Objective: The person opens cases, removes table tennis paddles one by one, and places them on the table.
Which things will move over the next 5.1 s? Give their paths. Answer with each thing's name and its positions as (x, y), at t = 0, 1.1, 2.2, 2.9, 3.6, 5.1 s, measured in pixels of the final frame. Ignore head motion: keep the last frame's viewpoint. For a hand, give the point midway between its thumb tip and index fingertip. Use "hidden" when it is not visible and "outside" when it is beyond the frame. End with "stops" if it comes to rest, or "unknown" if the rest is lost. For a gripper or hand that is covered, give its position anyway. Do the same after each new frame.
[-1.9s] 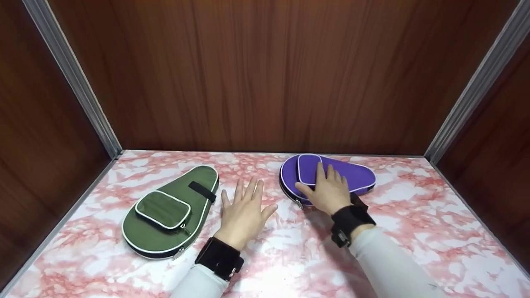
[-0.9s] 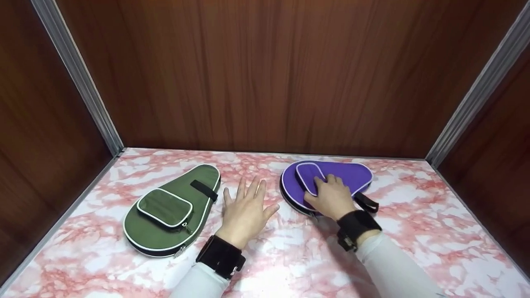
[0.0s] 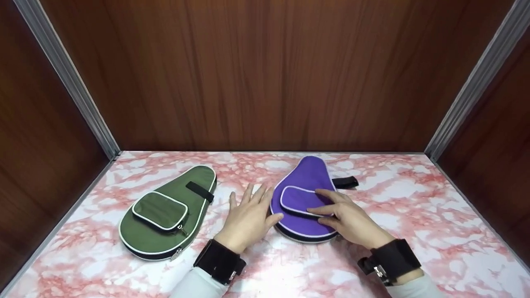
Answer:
purple paddle case: (306, 201) (300, 215) stops
left hand: (282, 197) (300, 216) stops
right hand: (317, 212) (315, 229) (345, 249) (350, 246) (350, 250) (330, 265)

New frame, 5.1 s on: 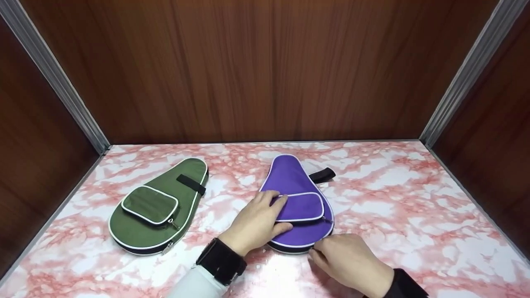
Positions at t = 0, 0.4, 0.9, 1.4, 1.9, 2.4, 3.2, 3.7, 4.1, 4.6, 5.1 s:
purple paddle case: (294, 205) (294, 205) (291, 215) (289, 215) (289, 215) (288, 215) (288, 216) (292, 208) stops
left hand: (293, 207) (296, 214) (304, 227) (307, 224) unknown
right hand: (322, 254) (333, 241) (347, 217) (345, 215) (348, 226) (347, 239) (331, 248) (352, 225) (355, 219) (350, 225) (334, 232)

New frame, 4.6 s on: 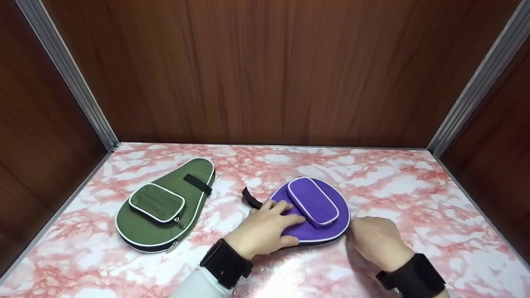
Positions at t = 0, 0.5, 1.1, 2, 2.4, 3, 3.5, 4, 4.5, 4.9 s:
purple paddle case: (301, 214) (300, 215) (300, 215) (293, 216) (293, 217) (293, 216) (293, 216) (293, 217) (292, 216) (289, 214)
right hand: (356, 232) (340, 239) (334, 248) (333, 216) (331, 219) (329, 231) (327, 244) (327, 256) (327, 262) (331, 248)

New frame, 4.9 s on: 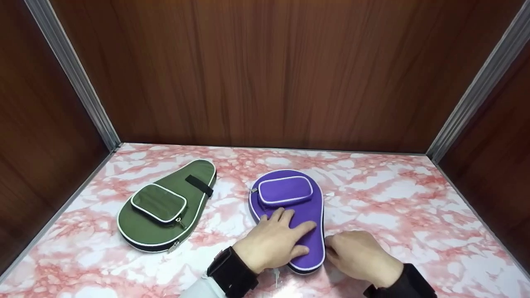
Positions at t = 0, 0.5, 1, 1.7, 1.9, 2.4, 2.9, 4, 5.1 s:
left hand: (316, 232) (314, 223) (308, 219) (307, 218) (307, 218) (306, 218) (307, 217) (325, 211) (308, 205)
right hand: (330, 250) (336, 241) (337, 256) (319, 271) (314, 270) (307, 267) (311, 263) (356, 198) (346, 200)

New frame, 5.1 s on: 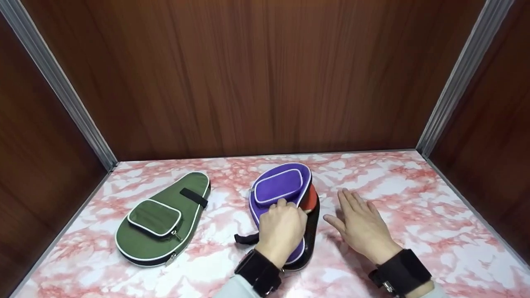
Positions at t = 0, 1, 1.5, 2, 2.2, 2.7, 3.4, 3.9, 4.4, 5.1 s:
purple paddle case: (283, 214) (276, 218) stops
red table tennis paddle: (310, 199) (310, 199) (284, 199) (289, 199) (289, 199) (285, 197) (302, 190) (348, 180) (374, 173) (386, 175)
left hand: (299, 208) (271, 216) (257, 212) (255, 214) (256, 215) stops
right hand: (336, 200) (320, 204) (300, 221) (306, 226) (307, 227) (311, 219) (330, 207) (373, 196) (397, 190) (405, 194)

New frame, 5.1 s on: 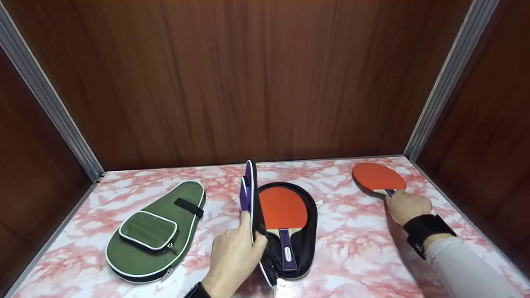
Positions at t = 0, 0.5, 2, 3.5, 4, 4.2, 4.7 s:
right hand: (398, 199) (395, 207) (304, 224) (290, 246) (293, 243) (295, 240) (301, 235)

